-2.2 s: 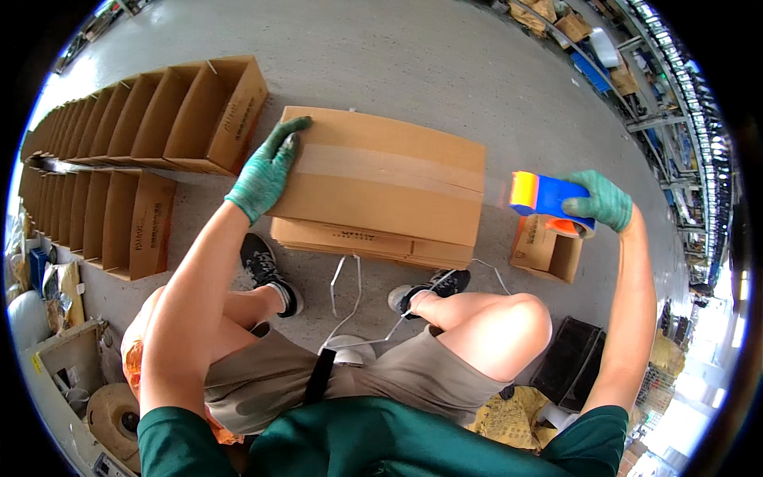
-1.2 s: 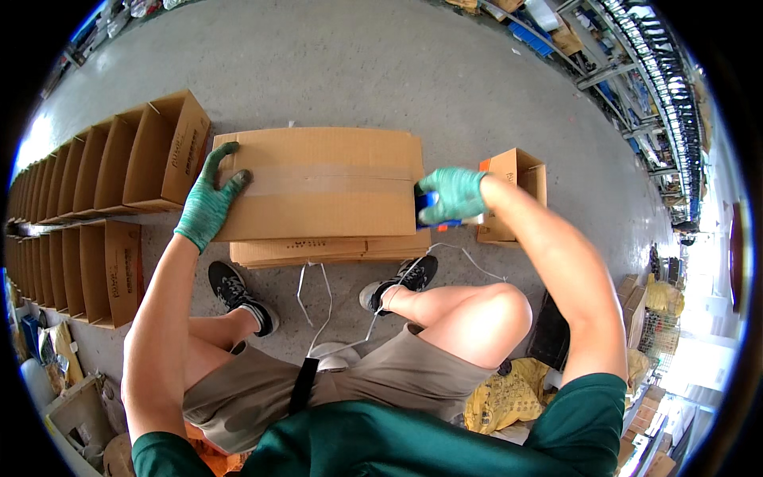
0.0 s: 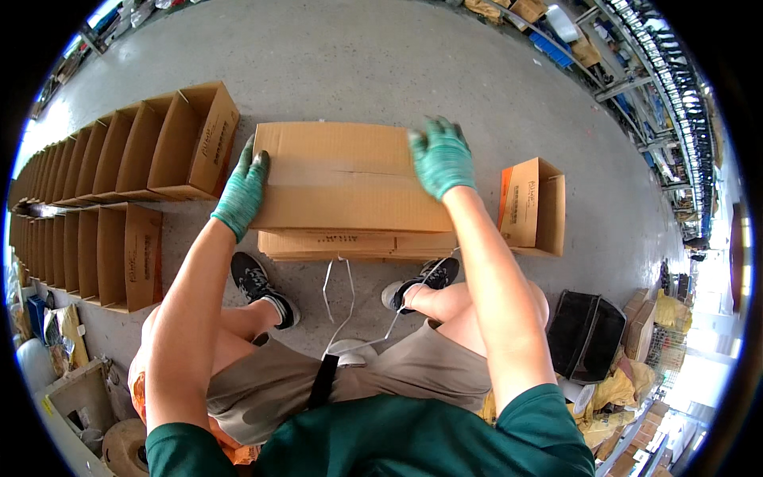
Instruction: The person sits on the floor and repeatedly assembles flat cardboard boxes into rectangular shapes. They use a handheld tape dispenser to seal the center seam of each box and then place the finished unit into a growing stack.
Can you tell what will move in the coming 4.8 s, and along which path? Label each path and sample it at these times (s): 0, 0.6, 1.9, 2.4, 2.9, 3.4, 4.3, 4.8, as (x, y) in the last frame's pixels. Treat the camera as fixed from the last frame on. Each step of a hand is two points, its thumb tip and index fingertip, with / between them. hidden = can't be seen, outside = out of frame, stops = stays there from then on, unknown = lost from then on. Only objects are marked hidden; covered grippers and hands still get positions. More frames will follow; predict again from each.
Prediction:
blue and orange tape dispenser: hidden hidden (435, 193) (435, 193) (431, 183) (449, 166) (439, 200) (449, 205)
printed cardboard box: (352, 178) (334, 105) (525, 200) (530, 195) stops
printed cardboard box: (352, 241) (352, 241) (352, 241) (352, 241) (352, 241) (352, 241) (355, 193) (315, 129)
printed cardboard box: (532, 207) (532, 207) (569, 214) stops
left hand: (263, 152)/(257, 139) (139, 139)/(163, 115) (291, 125)/(292, 106) (290, 163)/(287, 146) (288, 199)/(286, 182) (327, 190)/(331, 181) (272, 184)/(268, 179) (213, 131)/(215, 119)
right hand: (405, 135)/(418, 117) (526, 108)/(476, 90) (514, 235)/(519, 238) (531, 233)/(541, 227) (421, 213)/(421, 186) (483, 162)/(471, 139) (416, 219)/(416, 204) (422, 216)/(427, 202)

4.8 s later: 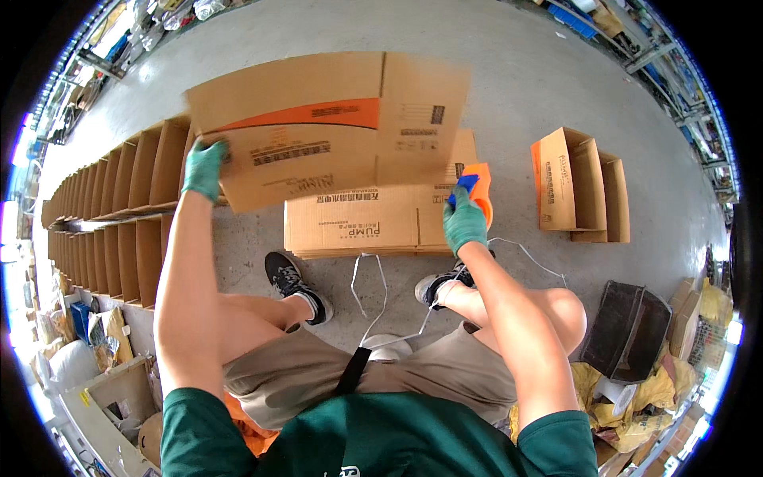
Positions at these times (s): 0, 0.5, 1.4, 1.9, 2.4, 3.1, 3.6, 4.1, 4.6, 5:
blue and orange tape dispenser: (473, 194) (440, 233) (440, 233) (440, 233) (440, 233) (465, 195) (438, 110) (319, 155) (335, 153) (309, 157)
printed cardboard box: (328, 129) (315, 144) (336, 146) (340, 160) (349, 175) (354, 178) (347, 175) (289, 183) stops
left hand: (229, 143)/(230, 132) (217, 178)/(215, 166) (258, 202)/(241, 152) (270, 167)/(246, 149) (266, 166)/(264, 142) (270, 167)/(266, 142) (275, 168)/(269, 141) (272, 162)/(259, 135) (340, 141)/(375, 158) (264, 149)/(269, 158)
right hand: (449, 207)/(454, 193) (436, 120)/(436, 80) (413, 158)/(401, 145) (439, 102)/(453, 90) (426, 156)/(428, 133) (446, 219)/(448, 201) (495, 96)/(485, 77) (405, 138)/(397, 124) (423, 133)/(413, 122) (400, 146)/(396, 125)

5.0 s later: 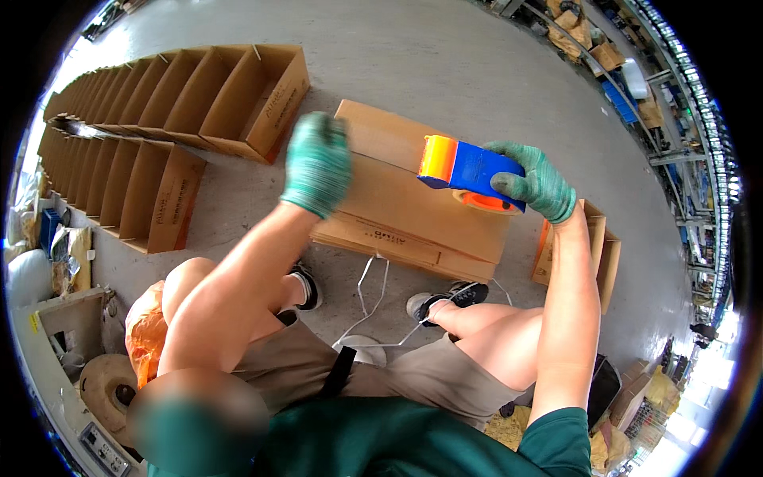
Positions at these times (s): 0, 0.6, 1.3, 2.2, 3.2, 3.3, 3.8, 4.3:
blue and orange tape dispenser: (470, 173) (446, 177) (590, 244) hidden (500, 243) stops
printed cardboard box: (405, 181) (397, 187) (439, 186) (450, 189) (437, 187) (432, 187) (488, 184) (596, 232)
left hand: (341, 121)/(337, 131) (312, 151)/(305, 145) (349, 129)/(356, 116) (364, 145)/(359, 116) (347, 134)/(344, 103) (344, 133)/(337, 102) (275, 97)/(274, 90) (476, 221)/(498, 160)
right hand: (493, 182)/(479, 155) (465, 178)/(459, 151) (595, 245)/(592, 231) (483, 231)/(487, 221) (404, 137)/(424, 111) (421, 141)/(439, 117) (574, 176)/(537, 149) (586, 229)/(553, 224)

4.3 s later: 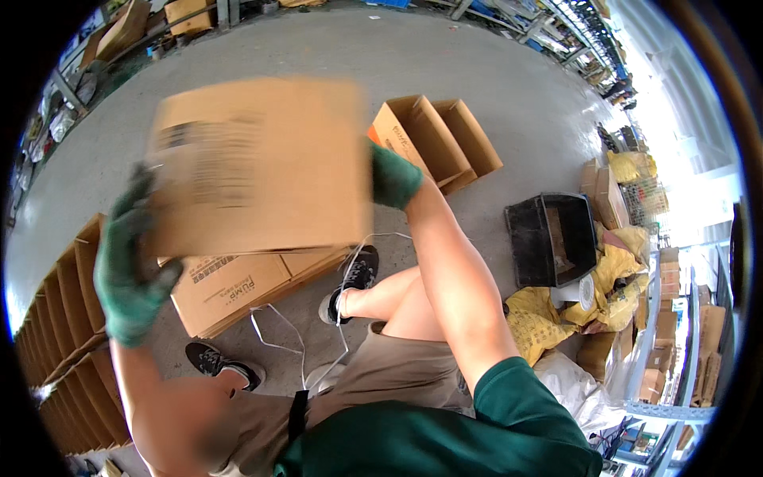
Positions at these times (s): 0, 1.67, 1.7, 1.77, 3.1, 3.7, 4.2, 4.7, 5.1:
blue and orange tape dispenser: (306, 219) (306, 219) (306, 219) (306, 219) (306, 219) (306, 219) (306, 219) (306, 219) (285, 219)
printed cardboard box: (423, 141) (423, 141) (423, 141) (423, 141) (423, 141) (423, 141) (435, 136) (478, 127) (458, 132)
printed cardboard box: (260, 167) (379, 156) (373, 158) (371, 156) (358, 175) (368, 159) (386, 148) (435, 139) (415, 144)
printed cardboard box: (472, 138) (472, 138) (472, 138) (472, 138) (472, 138) (472, 138) (470, 126) (501, 121) (486, 128)
left hand: (188, 266)/(158, 216) (454, 262)/(447, 249) (447, 259)/(442, 247) (429, 251)/(429, 238) (477, 302)/(474, 295) (373, 372)/(368, 368) (262, 307)/(244, 315) (235, 305)/(222, 312) (173, 287)/(167, 278)
right hand: (357, 136)/(334, 161) (390, 199)/(394, 186) (383, 192)/(388, 180) (372, 181)/(376, 171) (357, 152)/(357, 152) (341, 207)/(338, 200) (394, 195)/(386, 185) (421, 169)/(419, 155) (312, 224)/(305, 201)

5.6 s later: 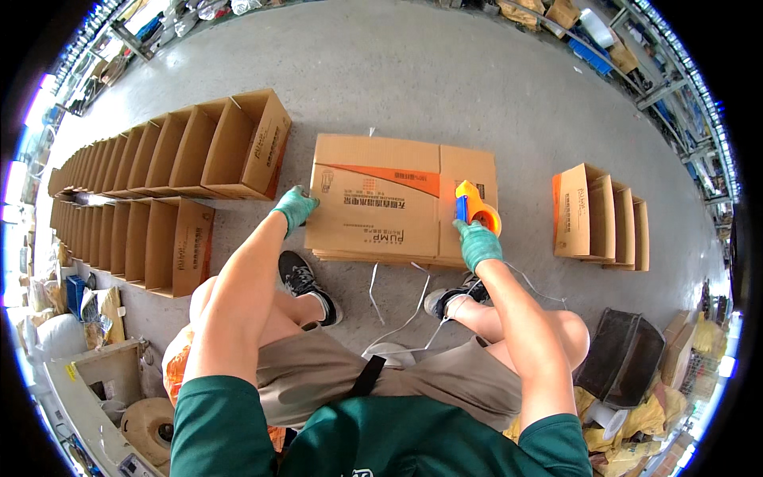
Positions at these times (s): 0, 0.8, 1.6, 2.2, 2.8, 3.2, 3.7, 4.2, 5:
blue and orange tape dispenser: (476, 210) (487, 247) (487, 247) (487, 247) (487, 247) (487, 247) (497, 223) (501, 136) (456, 165)
printed cardboard box: (399, 198) (373, 156) (387, 161) (407, 168) (401, 185) (401, 186) (404, 185) (403, 183) (378, 177)
left hand: (321, 201)/(317, 191) (263, 170)/(264, 155) (306, 223)/(308, 189) (344, 173)/(321, 141) (326, 163)/(323, 139) (325, 169)/(328, 144) (319, 167)/(323, 144) (322, 166)/(324, 143) (396, 151)/(418, 180)
right hand: (470, 238)/(462, 226) (483, 161)/(493, 127) (469, 172)/(454, 161) (501, 156)/(500, 142) (463, 176)/(466, 152) (461, 177)/(476, 149) (464, 242)/(468, 236) (529, 132)/(517, 115) (478, 161)/(476, 164)

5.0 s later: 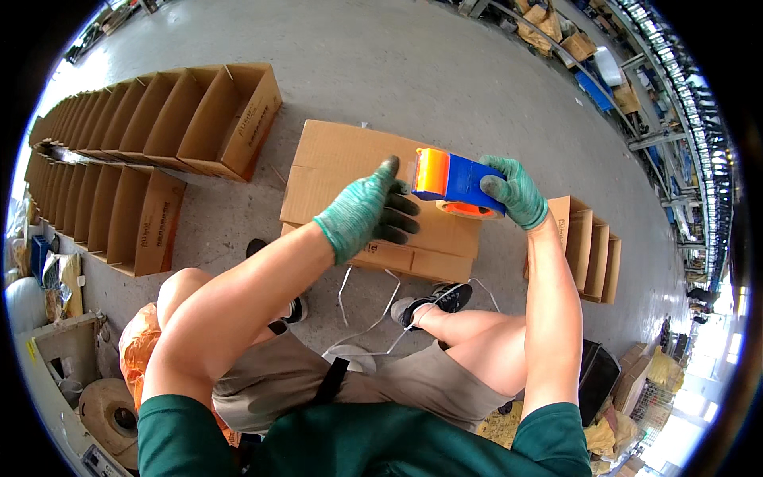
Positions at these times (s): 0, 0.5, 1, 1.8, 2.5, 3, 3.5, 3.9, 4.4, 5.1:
blue and orange tape dispenser: (457, 184) (447, 181) (430, 182) (548, 214) (481, 217) (491, 234) stops
printed cardboard box: (376, 185) (376, 185) (376, 185) (400, 189) (411, 189) (410, 191) (406, 197) (413, 198) (523, 220) (572, 190)
left hand: (395, 158)/(410, 191) (308, 138)/(311, 145) (273, 158)/(283, 164) (313, 152)/(322, 140) (328, 165)/(321, 137) (348, 166)/(341, 136) (326, 163)/(314, 128) (307, 149)/(312, 167) (220, 76)/(231, 56) (295, 41)/(309, 25)
right hand: (481, 184)/(475, 184) (463, 190)/(467, 186) (440, 186)/(452, 185) (559, 219)/(560, 214) (485, 234)/(488, 220) (481, 217)/(479, 213) (349, 147)/(360, 121) (477, 168)/(477, 161) (568, 171)/(517, 159) (574, 263)/(571, 258)

